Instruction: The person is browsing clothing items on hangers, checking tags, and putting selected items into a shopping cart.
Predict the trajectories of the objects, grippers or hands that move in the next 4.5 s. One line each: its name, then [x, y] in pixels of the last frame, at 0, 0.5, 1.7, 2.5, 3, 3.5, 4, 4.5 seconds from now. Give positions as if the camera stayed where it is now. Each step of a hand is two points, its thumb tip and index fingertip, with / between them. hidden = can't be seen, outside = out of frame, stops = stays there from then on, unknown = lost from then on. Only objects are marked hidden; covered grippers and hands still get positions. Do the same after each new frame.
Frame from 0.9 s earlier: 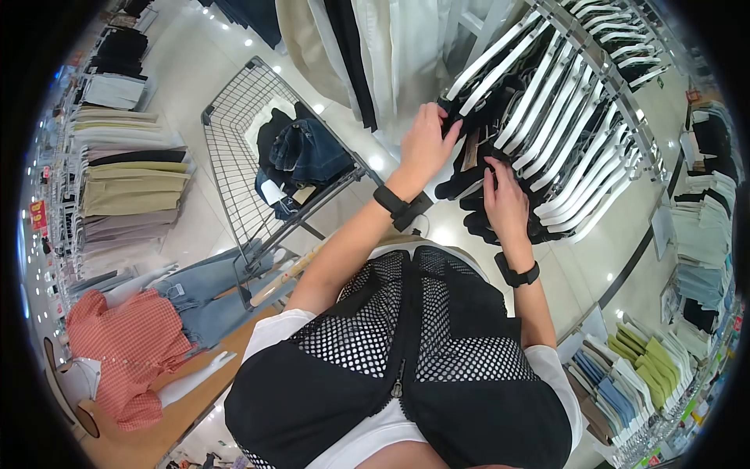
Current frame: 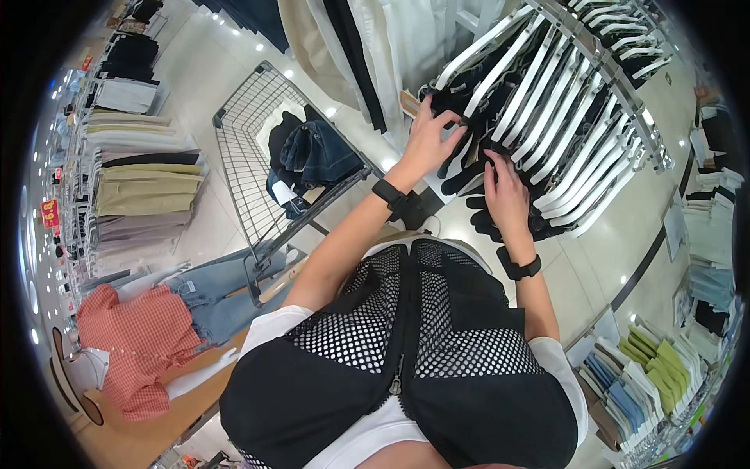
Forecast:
dark jeans with brown tag on white hanger: [461, 76] [455, 79] [473, 90] [471, 89] [462, 109] stops
dark jeans on white hanger: [484, 98] [478, 97] [483, 101] [477, 99] [470, 128] stops
left hand: [463, 131]/[456, 119] [440, 95]/[425, 90] [450, 120]/[443, 116] [441, 110]/[441, 111] [433, 162]/[426, 127] [407, 190]/[403, 153] [369, 209]/[364, 192] [371, 199]/[367, 184]
right hand: [490, 166]/[489, 153] [489, 167]/[488, 153] [458, 166]/[451, 139] [458, 155]/[473, 124] [430, 179]/[428, 165] [388, 207]/[381, 188] [385, 194]/[369, 174] [389, 186]/[373, 171]

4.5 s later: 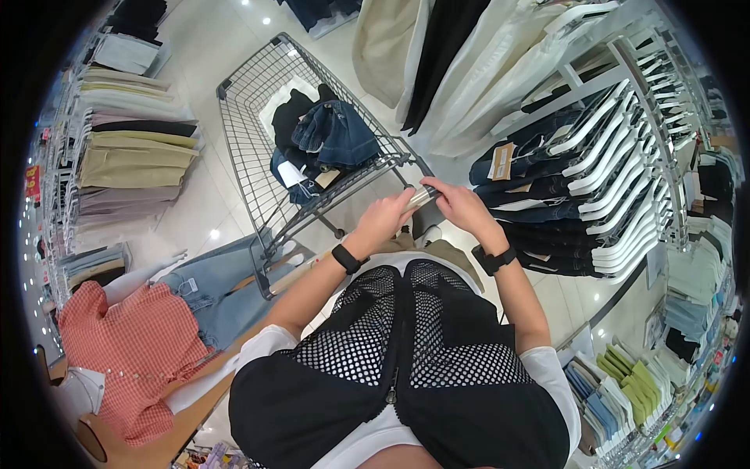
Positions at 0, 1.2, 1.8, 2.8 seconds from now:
metal shopping cart: [314, 147] [304, 137] [303, 133] [304, 126]
left hand: [415, 211]/[412, 194] [397, 184]/[392, 171] [394, 188]/[388, 175] [387, 39]/[360, 19]
right hand: [439, 201]/[424, 182] [422, 170]/[410, 153] [398, 155]/[393, 136] [401, 154]/[400, 136]

